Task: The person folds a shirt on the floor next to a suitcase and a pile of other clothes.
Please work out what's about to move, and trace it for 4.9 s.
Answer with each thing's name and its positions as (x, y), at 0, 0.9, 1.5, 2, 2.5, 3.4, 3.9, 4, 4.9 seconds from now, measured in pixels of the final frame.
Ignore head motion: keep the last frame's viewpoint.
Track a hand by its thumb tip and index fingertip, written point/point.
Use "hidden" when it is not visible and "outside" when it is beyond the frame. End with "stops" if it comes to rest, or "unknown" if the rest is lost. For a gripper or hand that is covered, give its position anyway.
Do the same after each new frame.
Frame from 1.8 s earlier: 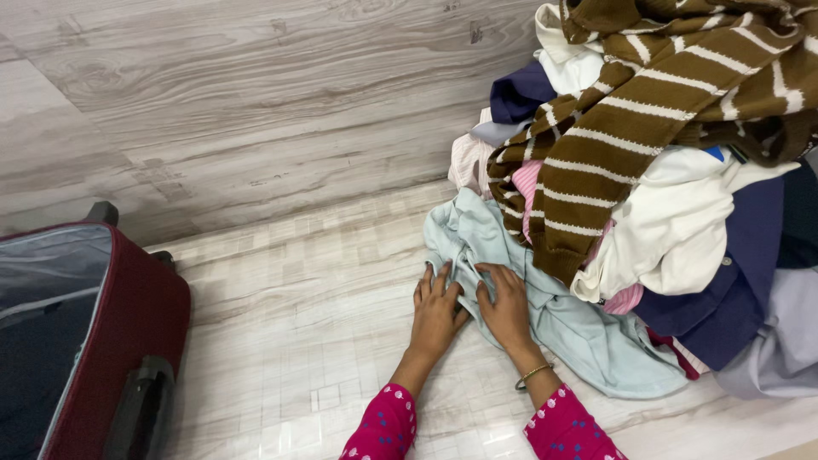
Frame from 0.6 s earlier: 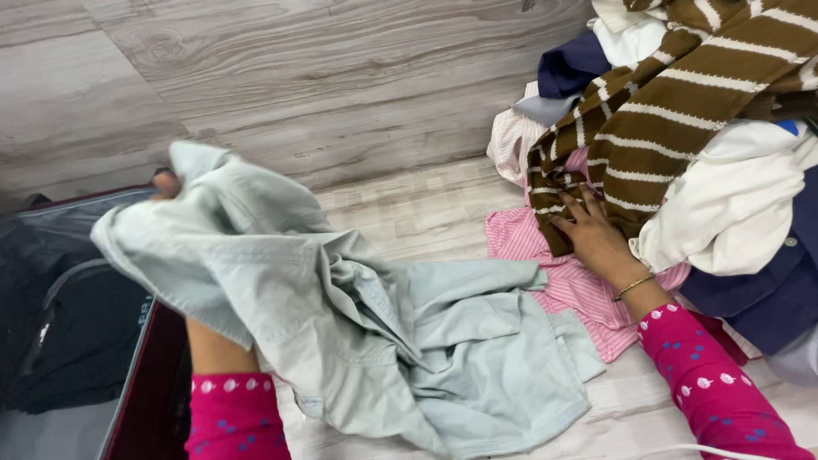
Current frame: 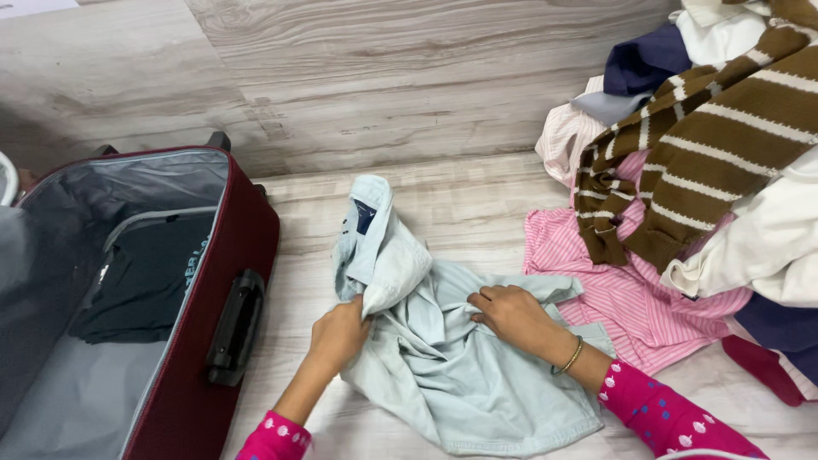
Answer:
light blue button-up shirt: (441, 339) (459, 316) (540, 292) (454, 289) (466, 313) (455, 352) (442, 358) (455, 341) (449, 325)
left hand: (369, 316)/(358, 297) (378, 228)/(420, 217) (434, 285)/(413, 277) (161, 251)/(223, 206) (371, 269)/(340, 260) (346, 292)/(342, 282) (351, 274)/(346, 250) (298, 237)/(302, 216) (382, 361)/(392, 344)
right hand: (476, 323)/(473, 298) (452, 301)/(451, 267) (609, 211)/(589, 204) (640, 196)/(610, 188) (563, 250)/(571, 228) (539, 287)/(533, 276) (490, 306)/(490, 297) (544, 219)/(535, 217) (530, 444)/(515, 429)

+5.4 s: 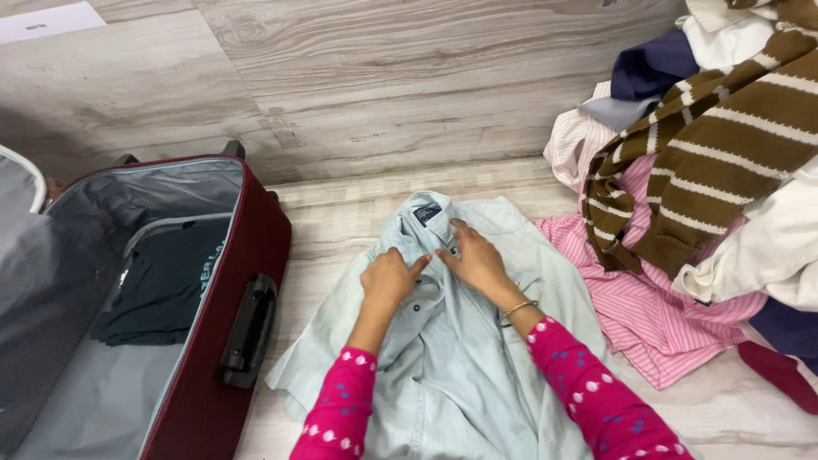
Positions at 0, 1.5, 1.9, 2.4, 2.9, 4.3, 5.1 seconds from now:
light blue button-up shirt: (447, 339) (445, 334) (436, 326) (441, 326) (439, 337) (451, 345) (443, 344)
left hand: (427, 261)/(394, 261) (351, 287)/(340, 269) (320, 254)/(306, 257) (313, 254)/(301, 267) (395, 264)/(396, 252) (389, 303)/(372, 291) (412, 302)/(400, 287)
right hand: (438, 254)/(452, 224) (534, 205)/(536, 191) (550, 209)/(554, 202) (524, 222)/(524, 202) (505, 227)/(495, 217) (534, 281)/(516, 252) (471, 242)/(457, 236)

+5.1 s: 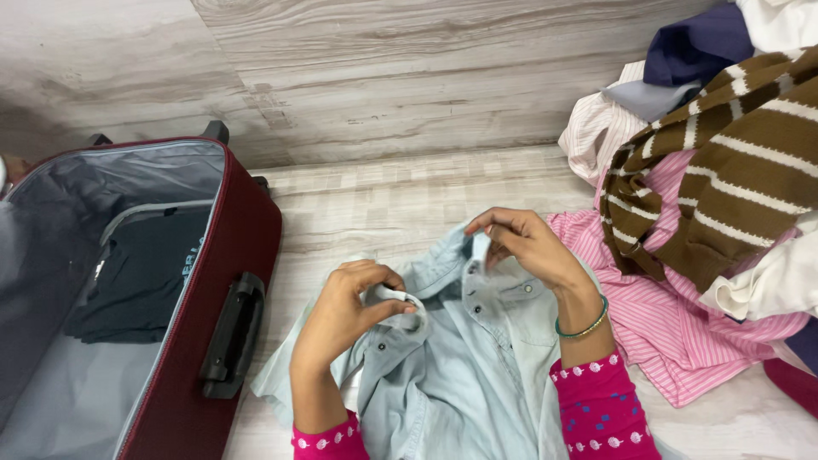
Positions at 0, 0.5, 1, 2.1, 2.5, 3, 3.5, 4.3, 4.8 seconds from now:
light blue button-up shirt: (447, 358) (444, 350) (447, 348) (448, 351) (446, 352) (450, 362) (451, 362) (448, 328) (449, 327)
left hand: (412, 311)/(398, 292) (441, 291)/(427, 273) (431, 281)/(428, 270) (436, 269)/(414, 265) (453, 284)/(421, 278) (415, 264)/(400, 278) (409, 277)/(401, 291) (428, 266)/(417, 257) (429, 273)/(423, 264)
right hand: (480, 238)/(464, 231) (449, 245)/(451, 232) (450, 249)/(453, 241) (451, 267)/(452, 258) (456, 265)/(461, 259) (473, 302)/(488, 279) (503, 252)/(497, 238) (455, 256)/(460, 254) (455, 273)/(463, 267)

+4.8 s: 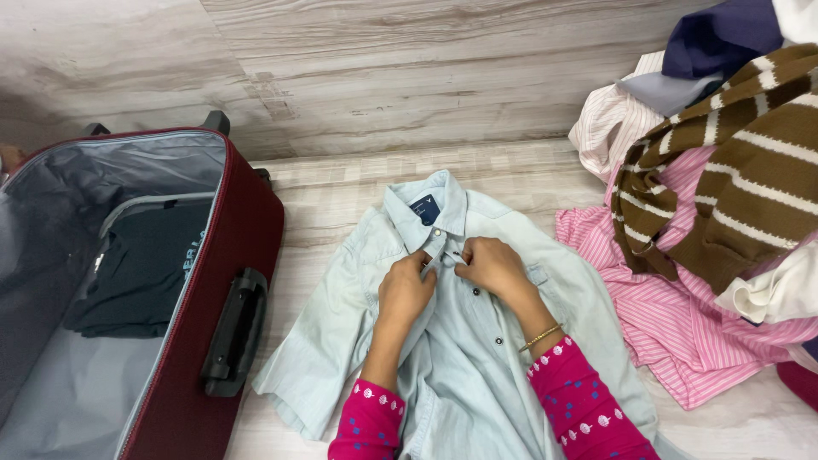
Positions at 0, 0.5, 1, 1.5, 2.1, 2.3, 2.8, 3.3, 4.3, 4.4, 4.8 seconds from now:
left hand: (434, 271)/(428, 261) (427, 246)/(424, 246) (428, 246)/(424, 242) (437, 251)/(433, 245) (429, 254)/(431, 244) (429, 254)/(431, 243) (415, 257)/(430, 248) (415, 255)/(426, 259) (432, 248)/(424, 249) (429, 244)/(422, 243) (415, 235)/(408, 233)
right hand: (460, 271)/(469, 264) (465, 229)/(467, 254) (452, 253)/(461, 248) (448, 247)/(452, 240) (440, 249)/(448, 242) (442, 251)/(447, 242) (431, 261)/(452, 249) (439, 263)/(440, 250) (437, 260)/(444, 258) (430, 255)/(439, 255) (446, 301)/(454, 298)

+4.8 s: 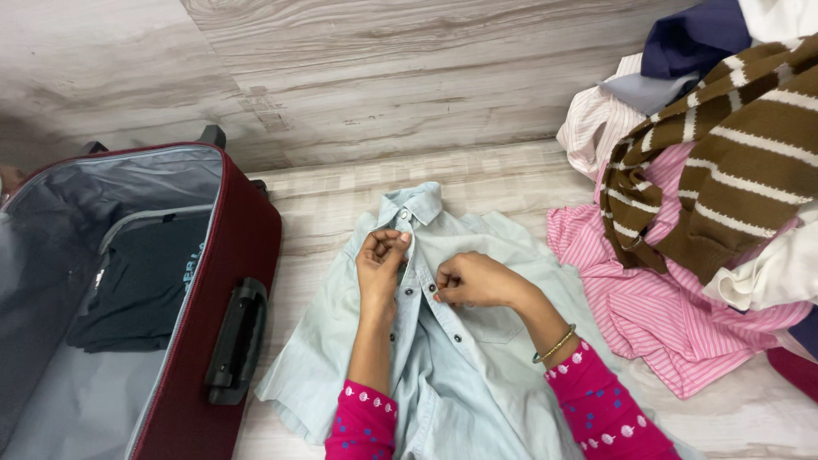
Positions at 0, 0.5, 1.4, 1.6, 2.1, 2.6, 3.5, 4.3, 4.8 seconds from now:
left hand: (408, 237)/(401, 235) (429, 327)/(410, 311) (430, 232)/(420, 230) (432, 240)/(426, 230) (427, 230)/(431, 237) (433, 243)/(423, 226) (442, 255)/(437, 245) (446, 256)/(443, 243) (438, 240)/(435, 231)
right hand: (440, 299)/(449, 297) (475, 278)/(466, 293) (441, 226)/(447, 223) (445, 229)/(451, 222) (445, 238)/(450, 226) (450, 245)/(446, 235) (452, 256)/(450, 244) (450, 256)/(457, 252) (442, 244)/(443, 241)

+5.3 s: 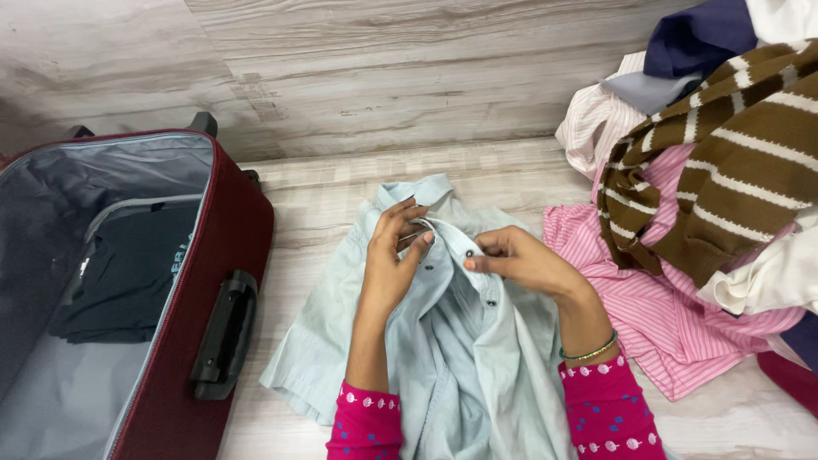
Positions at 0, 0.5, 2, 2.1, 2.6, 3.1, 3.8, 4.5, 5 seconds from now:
left hand: (430, 237)/(425, 211) (448, 288)/(441, 270) (436, 244)/(437, 251) (433, 243)/(436, 253) (430, 235)/(438, 245) (444, 240)/(447, 245) (414, 223)/(415, 228) (460, 281)/(444, 267) (428, 245)/(417, 232)
right hand: (466, 267)/(461, 268) (492, 221)/(493, 228) (448, 271)/(456, 246) (441, 277)/(457, 249) (438, 268)/(466, 257) (441, 266)/(464, 262) (452, 303)/(461, 305) (515, 203)/(504, 208) (462, 295)/(464, 286)

